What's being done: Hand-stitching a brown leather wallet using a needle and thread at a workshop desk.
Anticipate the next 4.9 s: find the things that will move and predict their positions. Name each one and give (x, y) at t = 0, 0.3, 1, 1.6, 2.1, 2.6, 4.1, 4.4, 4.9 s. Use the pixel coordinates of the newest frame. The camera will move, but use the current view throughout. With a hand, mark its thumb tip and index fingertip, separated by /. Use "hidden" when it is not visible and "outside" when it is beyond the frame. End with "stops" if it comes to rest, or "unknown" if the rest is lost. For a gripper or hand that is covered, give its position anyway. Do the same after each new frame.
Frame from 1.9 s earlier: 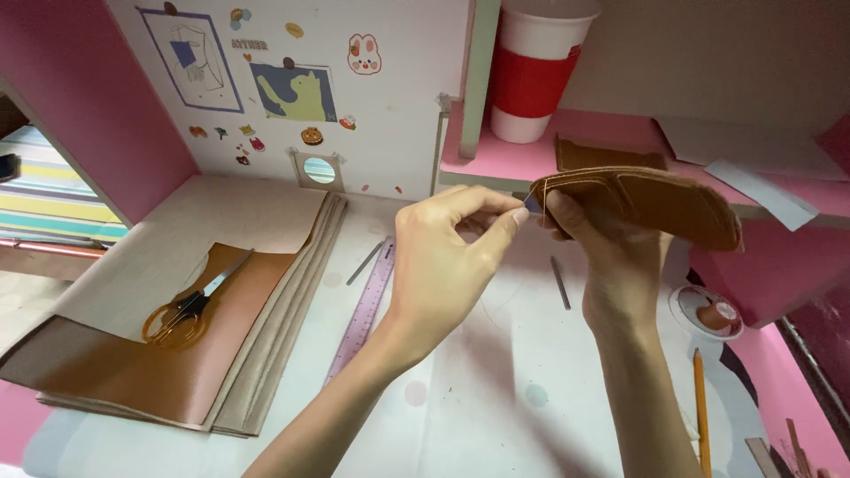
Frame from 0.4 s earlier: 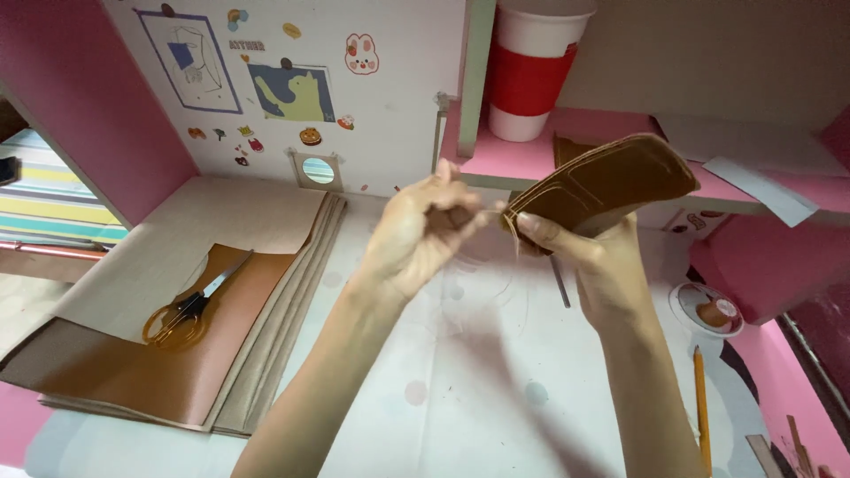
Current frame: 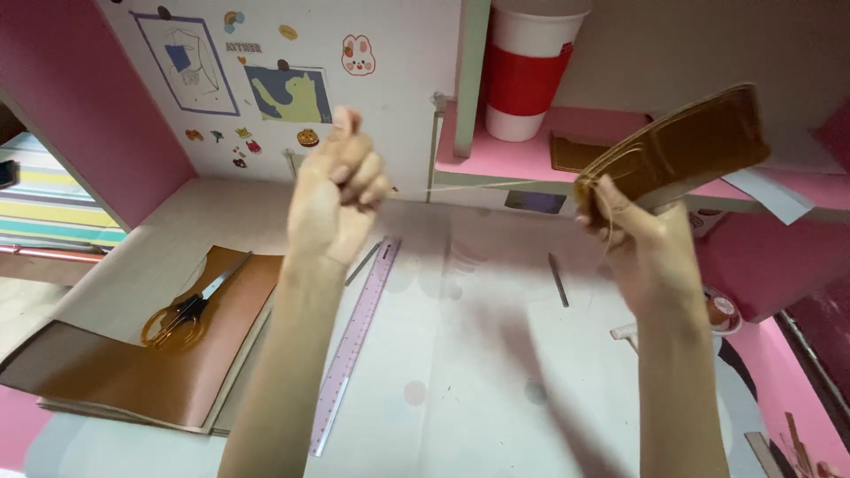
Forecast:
brown leather wallet: (675, 151) (760, 142) (824, 147) (643, 151) (601, 154) (606, 154) (587, 160) (592, 157) (594, 157)
sewing needle with thread: (345, 117) (256, 95) (159, 112) (429, 145) (527, 202) (524, 202) (522, 197) (516, 217) (520, 221)
left hand: (338, 118)/(358, 122) (250, 94)/(276, 101) (153, 115)/(179, 107) (425, 134)/(428, 141) (512, 204)/(518, 204) (503, 202)/(514, 202) (515, 195)/(526, 211) (501, 221)/(526, 218) (520, 232)/(529, 222)
right hand: (597, 183)/(596, 187) (677, 165)/(665, 167) (799, 158)/(792, 154) (630, 192)/(613, 183) (560, 195)/(556, 215) (552, 200)/(562, 202) (519, 210)/(531, 217) (523, 208)/(536, 224) (522, 206)/(528, 213)

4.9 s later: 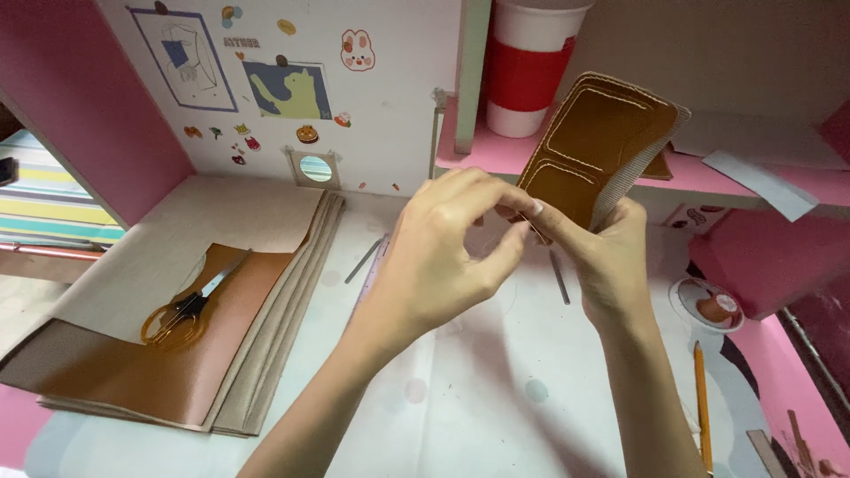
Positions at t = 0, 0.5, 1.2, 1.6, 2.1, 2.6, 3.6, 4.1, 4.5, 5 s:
brown leather wallet: (596, 151) (618, 146) (804, 159) (798, 158) (667, 179) (601, 159) (605, 158) (624, 153) (621, 157) (608, 162)
sewing needle with thread: (521, 216) (542, 213) (352, 123) (311, 123) (514, 187) (506, 191) (497, 179) (439, 144) (506, 187) (510, 196)
left hand: (521, 227)/(530, 217) (515, 215)/(533, 225) (349, 119)/(350, 132) (306, 116)/(302, 123) (505, 184)/(521, 191) (504, 181)/(509, 182) (482, 175)/(494, 180) (430, 143)/(424, 153) (506, 178)/(525, 190) (510, 190)/(513, 197)
right hand: (523, 201)/(529, 209) (548, 192)/(558, 197) (757, 142)/(780, 149) (769, 143)/(748, 163) (585, 184)/(587, 182) (541, 199)/(542, 183) (545, 194)/(545, 188) (563, 185)/(564, 177) (543, 193)/(548, 185) (530, 194)/(536, 186)

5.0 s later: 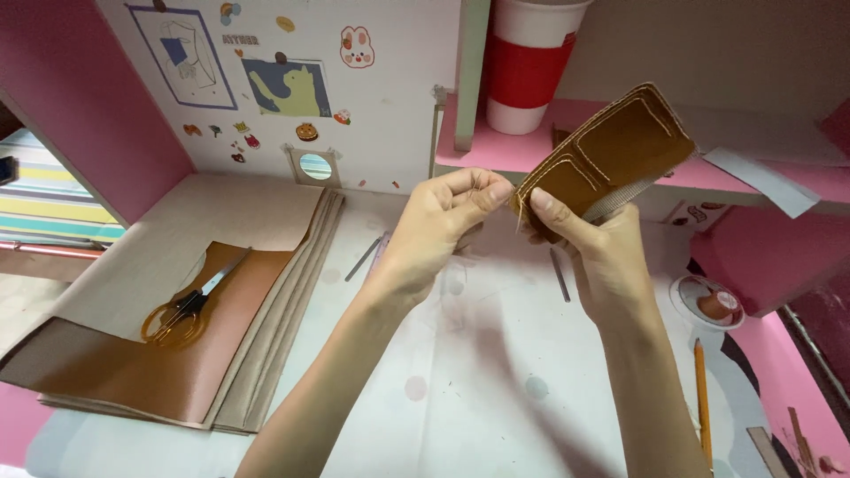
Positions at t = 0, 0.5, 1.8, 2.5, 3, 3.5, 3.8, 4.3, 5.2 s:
brown leather wallet: (607, 159) (608, 159) (668, 150) (676, 149) (654, 150) (648, 150) (636, 152) (627, 154) (585, 169)
sewing needle with thread: (509, 194) (507, 194) (551, 295) (489, 227) (500, 196) (455, 254) (439, 257) (446, 253) (462, 243)
left hand: (509, 188)/(512, 195) (498, 190)/(497, 188) (544, 302)/(525, 308) (485, 230)/(468, 239) (490, 202)/(513, 179) (428, 289)/(438, 266) (420, 273)/(423, 274) (378, 275)/(380, 272) (445, 234)/(466, 238)
right hand: (529, 192)/(535, 184) (528, 189)/(538, 180) (585, 165)/(608, 164) (597, 161)/(621, 155) (571, 173)/(580, 171) (563, 179)/(597, 156) (559, 181)/(588, 157) (551, 184)/(578, 162) (508, 199)/(533, 178)

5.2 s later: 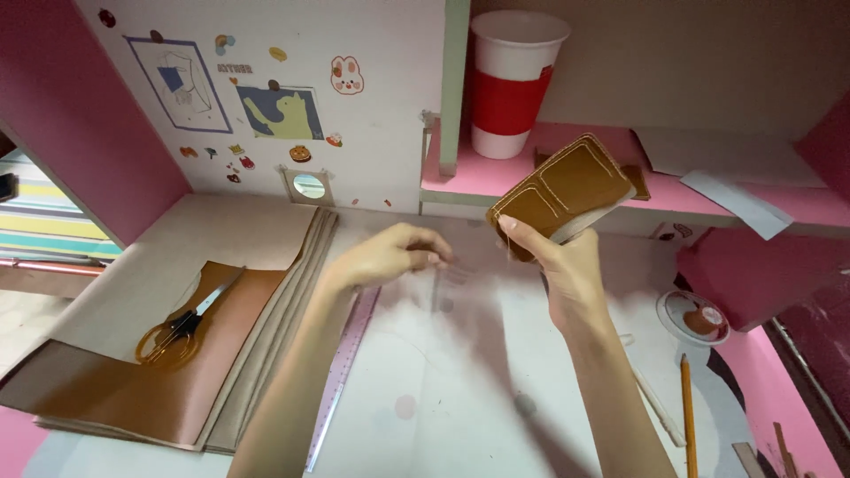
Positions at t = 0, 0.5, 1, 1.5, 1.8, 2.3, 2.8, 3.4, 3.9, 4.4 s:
brown leather wallet: (563, 194) (518, 218) (546, 213) (612, 191) (611, 195) (601, 203) (559, 270) (572, 203) (567, 200) (604, 189)
sewing needle with thread: (449, 263) (463, 227) (475, 239) (486, 217) (499, 216) (497, 214) (486, 212) (476, 207) (379, 153) (232, 119)
left hand: (432, 255)/(453, 258) (441, 234)/(477, 207) (472, 246)/(485, 248) (470, 223)/(482, 217) (478, 227)/(493, 217) (472, 226)/(488, 212) (469, 228)/(486, 212) (475, 206)/(486, 214) (373, 155)/(386, 165) (213, 119)/(242, 120)
right hand: (490, 223)/(516, 201) (464, 254)/(473, 241) (486, 250)/(504, 225) (533, 201)/(564, 179) (522, 203)/(556, 181) (517, 205)/(554, 182) (522, 238)/(519, 225) (488, 233)/(513, 193) (498, 234)/(517, 201) (531, 216)/(554, 191)

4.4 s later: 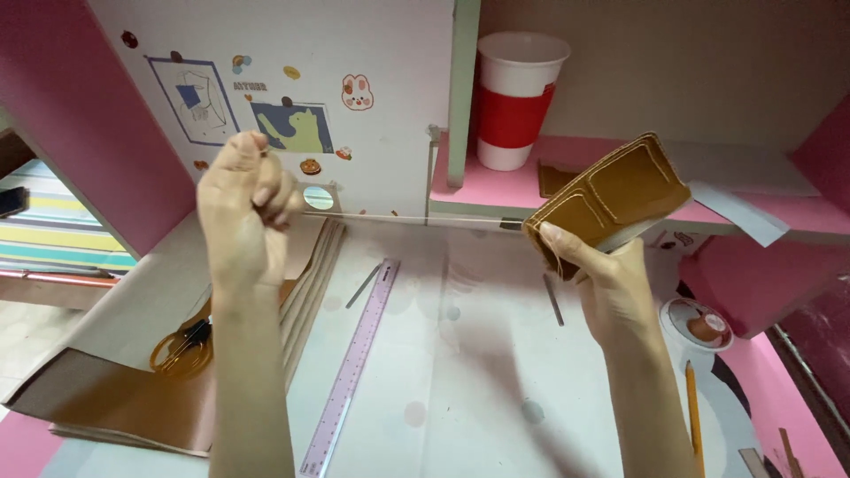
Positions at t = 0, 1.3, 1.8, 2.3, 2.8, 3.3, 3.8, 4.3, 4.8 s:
brown leather wallet: (608, 202) (653, 188) (610, 201) (609, 200) (609, 201) (605, 203) stops
sewing needle with thread: (256, 138) (452, 206) (526, 233) (530, 238) (530, 240) (526, 247) (535, 242) (537, 237) (531, 242)
left hand: (238, 138)/(265, 139) (440, 199)/(455, 197) (509, 236)/(520, 235) (510, 232)/(526, 236) (511, 235)/(524, 236) (511, 239)/(527, 243) (502, 240)/(535, 235) (506, 235)/(537, 229) (498, 239)/(532, 235)
right hand: (539, 228)/(560, 204) (598, 212)/(590, 220) (551, 234)/(563, 201) (552, 242)/(560, 207) (555, 244)/(562, 201) (545, 249)/(556, 201) (551, 247)/(554, 209) (556, 242)/(560, 208) (545, 246)/(549, 210)

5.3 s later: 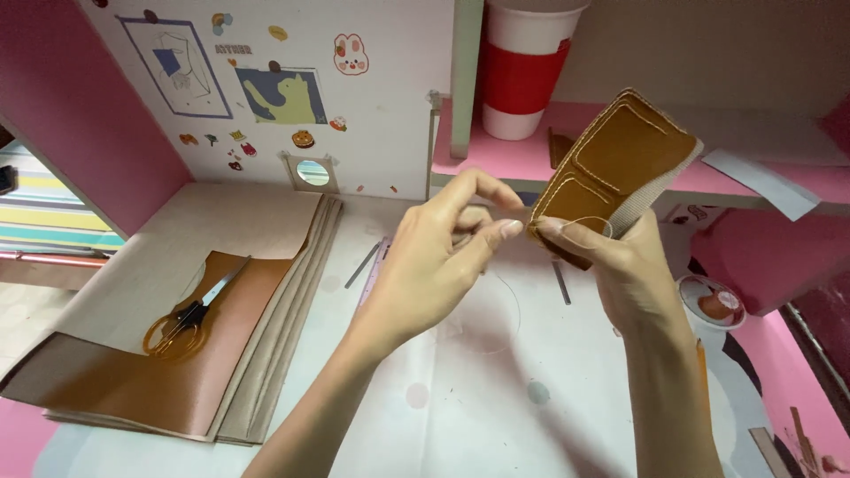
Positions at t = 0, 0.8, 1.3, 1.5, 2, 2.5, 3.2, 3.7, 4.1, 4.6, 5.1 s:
brown leather wallet: (614, 175) (601, 176) (598, 178) (599, 178) (600, 177) (702, 150) (779, 163) (611, 191) (620, 168) (610, 177) (657, 160)
sewing needle with thread: (531, 223) (535, 213) (496, 212) (512, 219) (534, 228) (459, 179) (378, 167) (517, 198) (468, 179) (399, 158) (538, 229)
left hand: (510, 226)/(512, 217) (526, 210)/(525, 210) (457, 205)/(490, 204) (509, 224)/(514, 205) (519, 214)/(534, 221) (451, 182)/(456, 196) (374, 168)/(378, 171) (510, 199)/(514, 192) (465, 176)/(452, 179) (405, 145)/(397, 158) (432, 186)/(441, 141)
right hand: (544, 223)/(557, 209) (531, 223)/(543, 205) (527, 219)/(542, 209) (523, 219)/(534, 204) (527, 217)/(535, 200) (617, 169)/(649, 152) (720, 163)/(701, 158) (532, 203)/(529, 192) (555, 202)/(558, 182) (550, 219)/(548, 208) (564, 199)/(585, 169)

